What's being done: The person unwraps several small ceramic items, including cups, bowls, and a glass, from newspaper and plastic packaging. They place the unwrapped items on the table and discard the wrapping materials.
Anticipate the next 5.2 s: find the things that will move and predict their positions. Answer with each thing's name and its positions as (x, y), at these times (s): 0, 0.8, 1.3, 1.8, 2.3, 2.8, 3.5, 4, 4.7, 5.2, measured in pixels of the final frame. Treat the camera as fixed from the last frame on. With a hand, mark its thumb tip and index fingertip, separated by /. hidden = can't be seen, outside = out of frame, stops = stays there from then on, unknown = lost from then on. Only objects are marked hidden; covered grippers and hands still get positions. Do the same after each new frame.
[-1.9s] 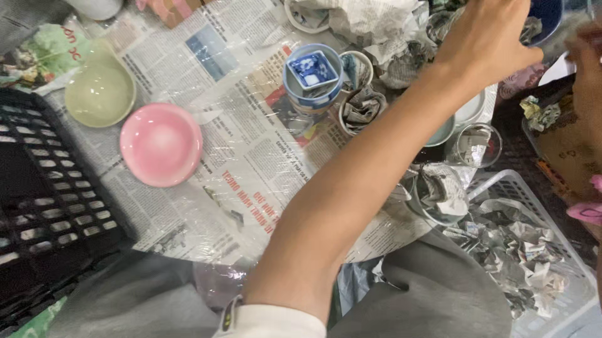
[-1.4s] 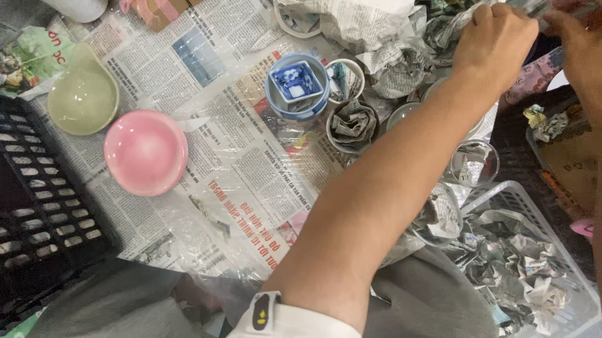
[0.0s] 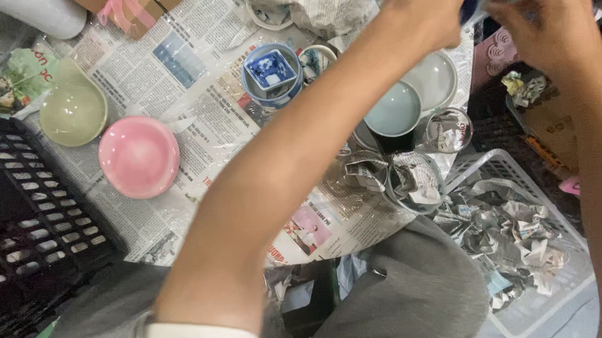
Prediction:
blue tumbler stuffed with newspaper: hidden (473, 63) (424, 72) stops
tan cup with white interior: hidden hidden hidden hidden (381, 91) (381, 96) (374, 112) stops
blue-rimmed bowl in newspaper: (334, 15) (334, 15) (334, 15) (334, 15) (330, 12) (328, 5) outside outside (134, 48) (144, 51)
crumpled white newspaper bundle: hidden hidden hidden hidden hidden hidden hidden (329, 15) (337, 18) (324, 0)
right hand: (500, 9)/(508, 2) (495, 23)/(508, 11) (438, 5)/(454, 0) outside (381, 128)/(386, 115) (381, 141)/(389, 117) (365, 8)/outside (339, 33)/outside (351, 10)/outside outside

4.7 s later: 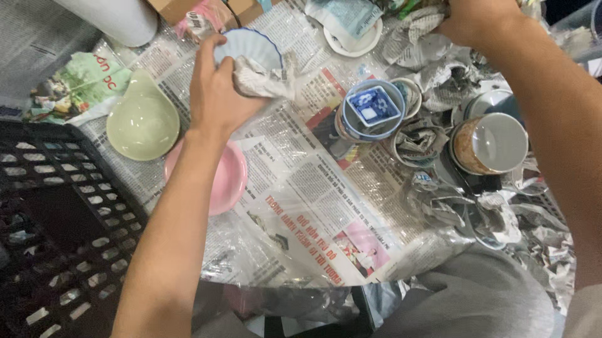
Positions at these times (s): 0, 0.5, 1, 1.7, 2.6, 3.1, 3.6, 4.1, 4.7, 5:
blue-rimmed bowl in newspaper: (250, 62) (247, 62) (213, 90) hidden hidden hidden hidden hidden hidden hidden
crumpled white newspaper bundle: (416, 38) (415, 22) (249, 58) (187, 59) (156, 81) stops
tall item wrapped in colorful newspaper: hidden hidden hidden hidden outside outside outside (285, 27) (224, 89) (226, 92)
small item wrapped in gray newspaper: hidden hidden hidden hidden hidden hidden hidden hidden (281, 41) (277, 60)
left hand: (274, 93)/(235, 69) (239, 73)/(221, 29) (197, 87)/(184, 50) (165, 47)/(147, 30) outside outside outside (269, 14)/outside (245, 81)/(233, 73) (239, 83)/(206, 63)
right hand: (436, 32)/(444, 6) (441, 21)/(447, 4) (266, 50)/(260, 30) (205, 69)/(208, 45) (399, 23)/outside unknown

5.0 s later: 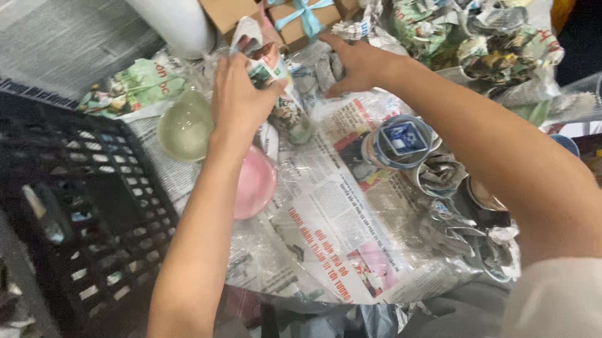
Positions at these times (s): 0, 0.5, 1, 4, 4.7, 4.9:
tall item wrapped in colorful newspaper: (276, 89) (271, 70) stops
small item wrapped in gray newspaper: (325, 69) (346, 54) (346, 54) (346, 54) hidden hidden
item wrapped in green newspaper with red lettering: (423, 30) (409, 21) (400, 13) (338, 86) stops
rounded gray newspaper bundle: hidden hidden hidden hidden (309, 81) (287, 43)
left hand: (284, 84)/(257, 61) (335, 97)/(339, 60) (329, 63)/(349, 30) (345, 152)/(348, 148) (342, 160)/(345, 156) (342, 160)/(345, 156)
right hand: (337, 96)/(329, 38) (423, 52)/(427, 36) (413, 37)/(428, 29) (416, 1)/outside (304, 59)/(295, 56) (313, 72)/(290, 51)

